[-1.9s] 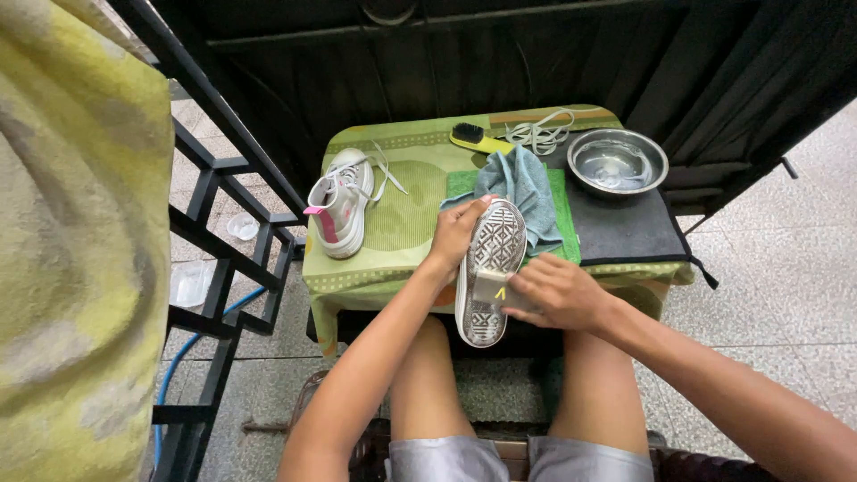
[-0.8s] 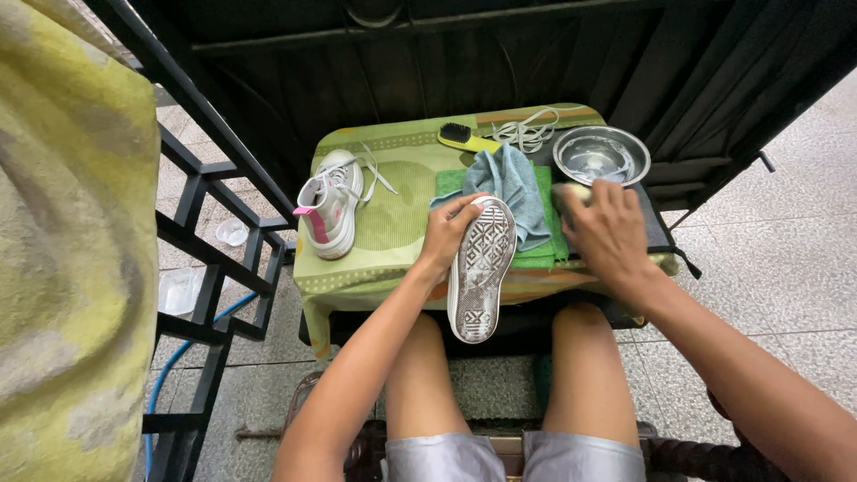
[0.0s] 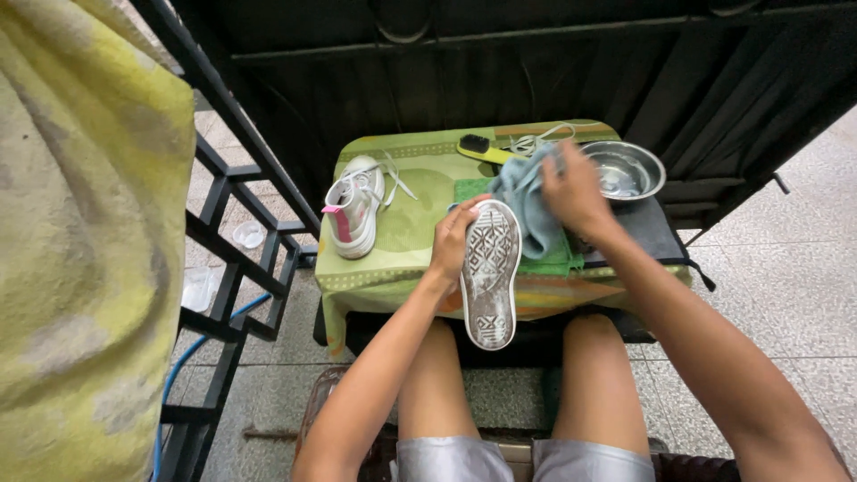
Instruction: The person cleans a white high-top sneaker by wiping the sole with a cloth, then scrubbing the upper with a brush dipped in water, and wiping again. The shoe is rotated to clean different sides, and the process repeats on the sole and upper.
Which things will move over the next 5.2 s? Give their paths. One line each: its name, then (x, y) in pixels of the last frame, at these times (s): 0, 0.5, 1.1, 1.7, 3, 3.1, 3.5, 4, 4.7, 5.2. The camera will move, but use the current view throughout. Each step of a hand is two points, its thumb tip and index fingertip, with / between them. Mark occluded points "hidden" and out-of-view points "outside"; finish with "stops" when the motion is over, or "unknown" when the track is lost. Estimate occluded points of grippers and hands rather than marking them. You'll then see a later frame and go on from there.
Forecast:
white high-top sneaker without laces: (491, 274) (490, 303) (486, 303) (477, 290) (463, 219) (477, 221) (486, 247) (490, 231) (480, 242) (484, 250)
light blue cloth: (528, 201) (518, 223) (529, 223) (532, 246) (512, 239) (521, 245) (515, 236) (514, 276) (535, 277) (533, 290)
left hand: (479, 212)/(492, 196) (475, 210)/(491, 215) (488, 204)/(491, 238) (473, 203)/(491, 216) (428, 189)/(467, 184) (445, 192)/(486, 190) (458, 197)/(487, 195) (462, 185)/(488, 188) (445, 191)/(482, 194) (450, 198)/(484, 201)
right hand: (545, 168)/(546, 159) (457, 235)/(458, 196) (482, 230)/(476, 213) (485, 258)/(494, 254) (469, 301)/(462, 280) (474, 286)/(476, 260) (491, 242)/(495, 219) (493, 296)/(505, 271) (522, 284)/(524, 262) (516, 303)/(522, 282)

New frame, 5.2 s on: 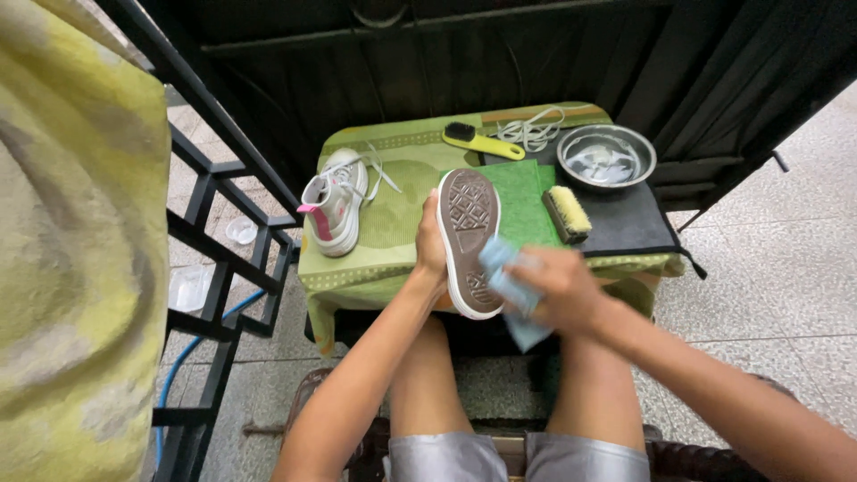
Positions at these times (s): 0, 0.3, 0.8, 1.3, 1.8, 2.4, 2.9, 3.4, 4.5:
light blue cloth: (514, 288) (512, 290) (502, 315) (509, 330) (510, 306) (512, 306) (515, 342) (507, 311) (506, 311)
left hand: (433, 189)/(469, 191) (439, 197)/(472, 201) (442, 199)/(473, 208) (441, 197)/(472, 207) (445, 195)/(474, 209) (447, 198)/(476, 207) (448, 205)/(479, 216) (447, 208)/(475, 217) (457, 199)/(474, 197)
right hand: (501, 298)/(507, 277) (499, 284)/(495, 263) (480, 324)/(479, 305) (486, 321)/(478, 294) (498, 301)/(488, 276) (497, 300)/(488, 271) (486, 329)/(472, 313) (497, 301)/(489, 267) (507, 305)/(490, 283)

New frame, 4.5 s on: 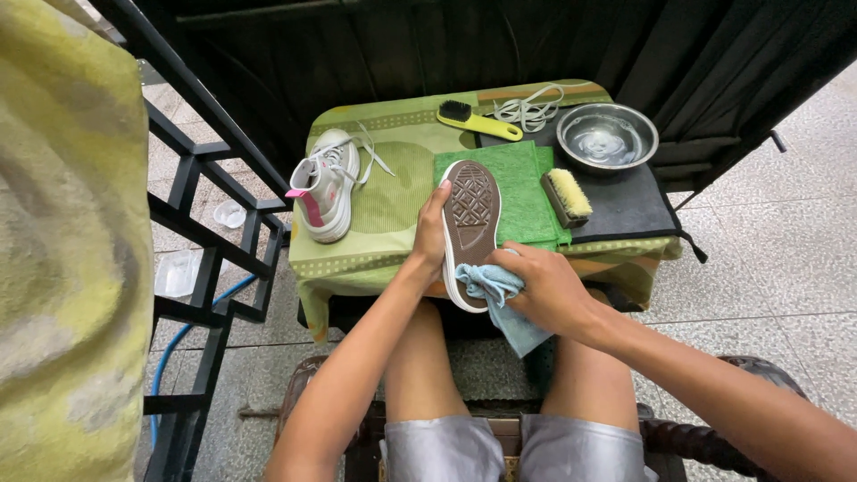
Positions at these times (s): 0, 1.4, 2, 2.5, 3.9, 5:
white high-top sneaker without laces: (470, 236) (473, 252) (488, 265) stops
light blue cloth: (503, 300) (509, 278) (523, 269) (523, 252) (512, 281) (513, 282)
left hand: (453, 185)/(471, 183) (467, 191)/(484, 177) (479, 202)/(493, 185) (480, 205)/(493, 188) (472, 208)/(482, 191) (484, 217)/(493, 192)
right hand: (504, 294)/(488, 271) (507, 268)/(487, 237) (518, 251)/(505, 225) (514, 231)/(513, 209) (495, 267)/(502, 239) (505, 275)/(501, 257)

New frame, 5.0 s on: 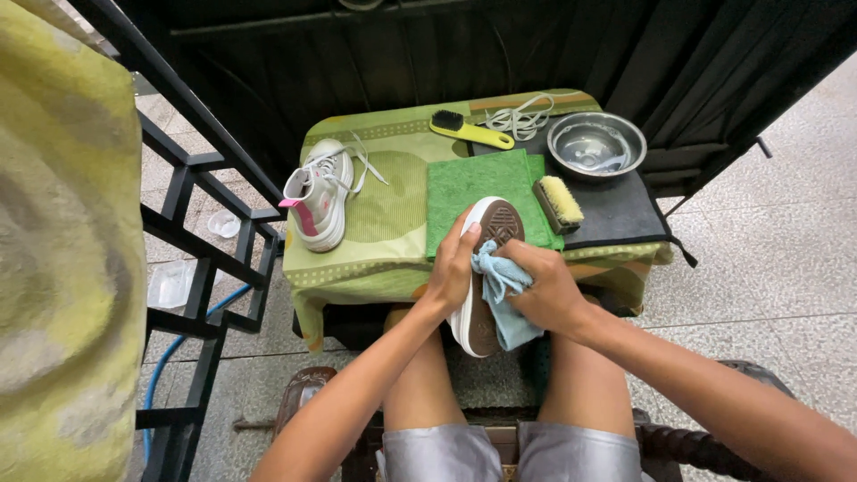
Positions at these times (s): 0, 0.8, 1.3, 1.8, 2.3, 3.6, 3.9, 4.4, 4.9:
white high-top sneaker without laces: (477, 277) (482, 274) (480, 276) (481, 281) (474, 268) (469, 262) (466, 260) (472, 267) (470, 270)
light blue cloth: (505, 288) (519, 265) (524, 263) (532, 256) (525, 254) (530, 256) stops
left hand: (474, 224)/(482, 199) (483, 234)/(487, 201) (476, 226)/(489, 200) (477, 226)/(491, 206) (468, 218)/(494, 194) (472, 210)/(493, 181) (462, 204)/(478, 181) (468, 212)/(481, 191) (471, 210)/(485, 192)
right hand: (497, 281)/(492, 263) (509, 254)/(508, 233) (510, 243)/(516, 224) (521, 222)/(522, 202) (520, 235)/(519, 211) (522, 231)/(508, 200) (532, 243)/(508, 212) (517, 228)/(509, 196) (514, 228)/(514, 210)

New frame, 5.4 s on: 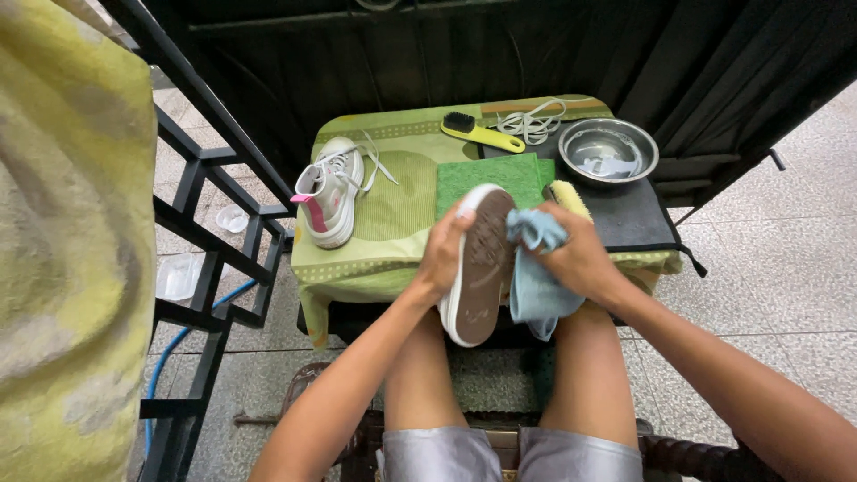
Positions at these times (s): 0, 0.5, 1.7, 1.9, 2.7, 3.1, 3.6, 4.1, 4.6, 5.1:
white high-top sneaker without laces: (477, 266) (477, 263) (496, 288) (495, 286) (493, 285) (493, 285) (501, 297) (488, 282) (488, 284) (499, 288)
light blue cloth: (538, 268) (522, 281) (526, 264) (522, 280) (530, 283) (548, 276) (575, 252) (536, 275) (536, 293) (576, 268)
left hand: (474, 208)/(493, 188) (459, 208)/(480, 197) (487, 230)/(504, 210) (480, 223)/(507, 204) (471, 227)/(490, 208) (478, 226)/(496, 206) (495, 236)/(508, 220) (474, 219)/(494, 206) (478, 221)/(492, 207) (494, 228)/(510, 212)
right hand: (517, 241)/(520, 223) (503, 281)/(507, 250) (517, 261)/(533, 237) (511, 277)/(519, 247) (509, 280)/(516, 249) (509, 256)/(520, 227) (534, 219)/(547, 206) (507, 273)/(520, 242) (500, 280)/(502, 254) (530, 226)/(538, 213)

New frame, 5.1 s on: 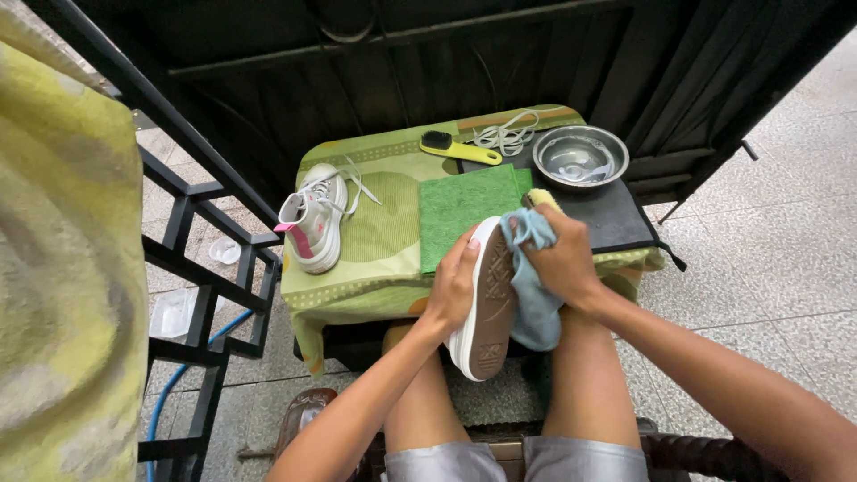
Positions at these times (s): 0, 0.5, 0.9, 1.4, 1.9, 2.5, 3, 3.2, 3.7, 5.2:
white high-top sneaker without laces: (485, 297) (482, 297) (466, 277) (387, 232) (393, 237) (434, 256) (454, 237) (468, 247) (477, 239) (478, 220)
scrub brush with pale yellow bristles: (544, 204) (544, 204) (544, 204) (544, 204) (544, 204) (554, 197) (599, 144) (587, 145) (568, 149) (557, 156)
light blue cloth: (532, 274) (523, 267) (497, 301) (466, 321) (429, 233) (448, 194) stops
left hand: (475, 239)/(490, 222) (463, 235)/(478, 223) (450, 217)/(468, 210) (326, 192)/(375, 176) (340, 202)/(378, 186) (385, 188)/(402, 205) (441, 202)/(441, 209) (483, 227)/(427, 195) (489, 231)/(446, 195) (485, 271)/(468, 208)
right hand: (511, 235)/(519, 221) (513, 249)/(522, 226) (487, 284)/(493, 258) (478, 287)/(490, 258) (439, 221)/(441, 186) (552, 210)/(581, 194) (591, 131)/(600, 114) (580, 144)/(595, 124) (559, 156)/(570, 137) (570, 171)/(556, 132)

